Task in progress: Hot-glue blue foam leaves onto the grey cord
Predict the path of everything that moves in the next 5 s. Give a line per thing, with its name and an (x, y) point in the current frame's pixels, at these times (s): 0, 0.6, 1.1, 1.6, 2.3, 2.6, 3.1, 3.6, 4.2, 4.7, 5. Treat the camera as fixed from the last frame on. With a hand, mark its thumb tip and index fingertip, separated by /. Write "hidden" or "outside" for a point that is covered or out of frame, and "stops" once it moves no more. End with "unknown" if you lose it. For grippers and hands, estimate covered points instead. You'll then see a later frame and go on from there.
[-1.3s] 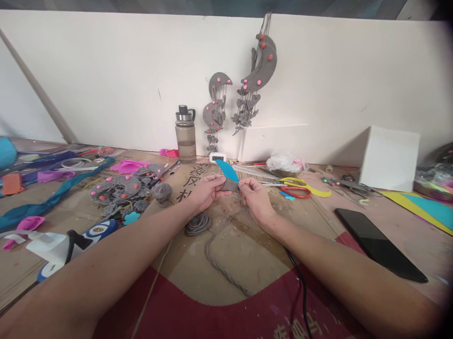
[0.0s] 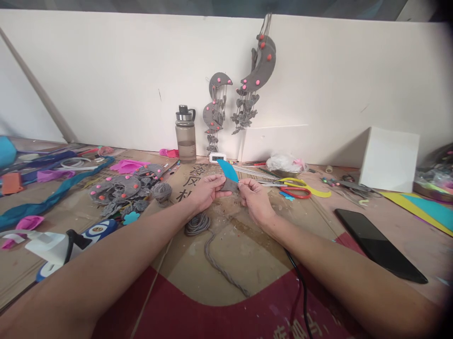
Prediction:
blue foam crescent partly wrapped in grey yarn: (229, 172) (229, 173) (232, 172) (230, 173) (243, 176) (243, 176) (243, 177) (244, 176) (215, 161) stops
left hand: (227, 178)/(227, 181) (227, 180)/(228, 181) (230, 180)/(227, 181) (239, 191)/(230, 185) (236, 184)/(232, 184) (234, 178)/(233, 181) (235, 180)/(235, 180) (236, 179)/(235, 178) (206, 163)/(206, 165) (202, 163)/(202, 164) (205, 166)/(204, 166)
right hand: (237, 183)/(239, 185) (238, 183)/(238, 185) (241, 181)/(241, 185) (239, 183)/(238, 185) (238, 182)/(235, 183) (238, 183)/(234, 184) (238, 182)/(236, 184) (238, 182)/(236, 183) (217, 208)/(211, 206) (241, 185)/(245, 186) (248, 194)/(251, 194)

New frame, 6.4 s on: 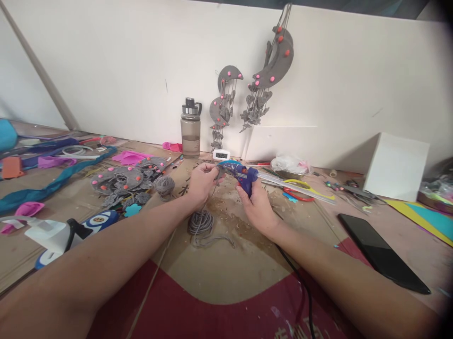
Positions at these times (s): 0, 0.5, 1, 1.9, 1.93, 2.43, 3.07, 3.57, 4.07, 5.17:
blue hot glue gun: (244, 177) (243, 178) (244, 179) (246, 177) (246, 177) (249, 174) (249, 180) (236, 182) stops
blue foam crescent partly wrapped in grey yarn: (224, 165) (224, 164) (224, 166) (224, 162) (224, 162) (222, 159) (231, 164) (235, 164) (245, 166) (249, 171)
left hand: (221, 168)/(218, 168) (220, 167)/(216, 168) (221, 168)/(218, 169) (215, 165)/(212, 166) (215, 164)/(212, 166) (214, 163)/(209, 167) (223, 167)/(219, 168) (227, 167)/(225, 168) (236, 171)/(234, 170) (237, 171)/(237, 171)
right hand: (240, 187)/(241, 175) (239, 187)/(240, 175) (239, 188)/(240, 176) (241, 187)/(243, 175) (241, 187)/(243, 175) (243, 185)/(246, 175) (247, 186)/(254, 191) (238, 181)/(243, 179) (238, 176)/(242, 176) (242, 177)/(240, 182)

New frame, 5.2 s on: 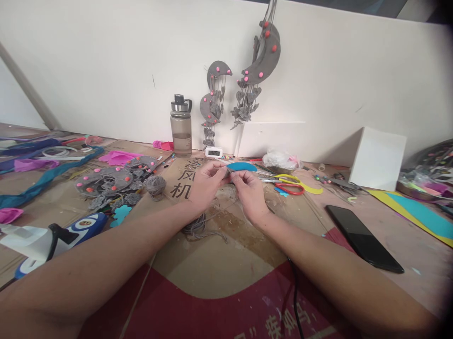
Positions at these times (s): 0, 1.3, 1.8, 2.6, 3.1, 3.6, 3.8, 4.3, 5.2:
blue foam crescent partly wrapped in grey yarn: (239, 168) (237, 167) (238, 168) (236, 170) (237, 170) (241, 166) (239, 167) (228, 167) (212, 157)
left hand: (228, 168)/(228, 168) (226, 167)/(223, 170) (226, 170)/(224, 172) (222, 171)/(224, 171) (222, 171)/(224, 170) (226, 171)/(221, 172) (234, 182)/(228, 178) (231, 176)/(227, 181) (219, 164)/(215, 169)
right hand: (233, 173)/(231, 179) (239, 173)/(236, 178) (238, 173)/(236, 179) (236, 177)/(235, 183) (238, 174)/(238, 181) (242, 173)/(244, 179) (240, 174)/(240, 180) (234, 178)/(233, 178) (229, 182)/(228, 184)

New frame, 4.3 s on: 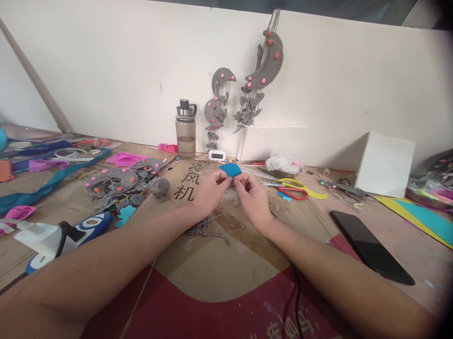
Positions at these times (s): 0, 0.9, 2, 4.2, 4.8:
blue hot glue gun: (245, 189) (245, 189) (245, 189) (247, 177) (244, 171)
blue foam crescent partly wrapped in grey yarn: (231, 170) (215, 160) (198, 153) (204, 157) (207, 161)
left hand: (233, 179)/(230, 184) (222, 167)/(218, 172) (203, 158)/(201, 162) (210, 164)/(206, 168) (213, 168)/(211, 171)
right hand: (237, 181)/(235, 181) (231, 184)/(230, 187) (253, 286)/(256, 290) (250, 187)/(251, 187) (238, 184)/(238, 177)

